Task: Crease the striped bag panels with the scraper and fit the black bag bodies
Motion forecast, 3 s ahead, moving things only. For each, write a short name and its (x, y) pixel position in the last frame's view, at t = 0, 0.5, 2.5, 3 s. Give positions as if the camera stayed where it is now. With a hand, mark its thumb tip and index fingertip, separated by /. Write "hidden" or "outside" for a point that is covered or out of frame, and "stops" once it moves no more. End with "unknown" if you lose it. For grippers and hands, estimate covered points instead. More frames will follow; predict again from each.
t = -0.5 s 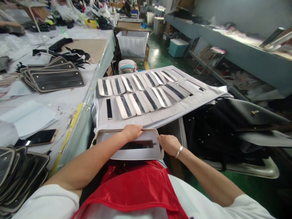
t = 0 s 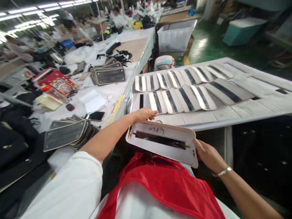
black bag body with white slotted base: (162, 142) (162, 142) (162, 142) (155, 140)
right hand: (192, 139)/(194, 149) (193, 157)/(194, 159) unknown

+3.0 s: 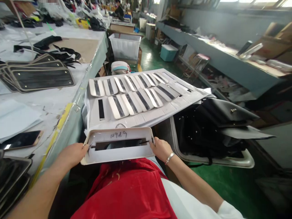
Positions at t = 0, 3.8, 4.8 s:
beige panel with black stripe: (118, 106) (78, 49) (114, 115)
left hand: (88, 146)/(85, 152) (90, 165)/(97, 161) (89, 166)/(93, 162)
right hand: (152, 142)/(154, 144) (96, 53)/(96, 54) (141, 115)/(141, 115)

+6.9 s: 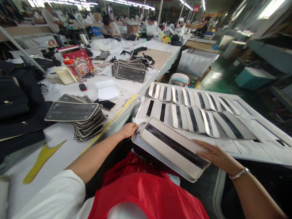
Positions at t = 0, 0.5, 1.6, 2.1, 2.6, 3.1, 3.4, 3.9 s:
black bag body with white slotted base: (162, 158) (161, 158) (161, 155) (162, 154) (164, 151) stops
beige panel with black stripe: (174, 145) (164, 149) (164, 149) (165, 149) (166, 147) stops
left hand: (139, 126)/(135, 131) (138, 126)/(134, 130) (138, 125)/(134, 129) (138, 124)/(138, 129) (142, 124)/(138, 131) (143, 123)/(138, 129) (141, 124)/(137, 130) (138, 132)/(135, 133)
right hand: (193, 151)/(187, 139) (184, 153)/(175, 139) (142, 143)/(142, 132) (143, 143)/(143, 132) stops

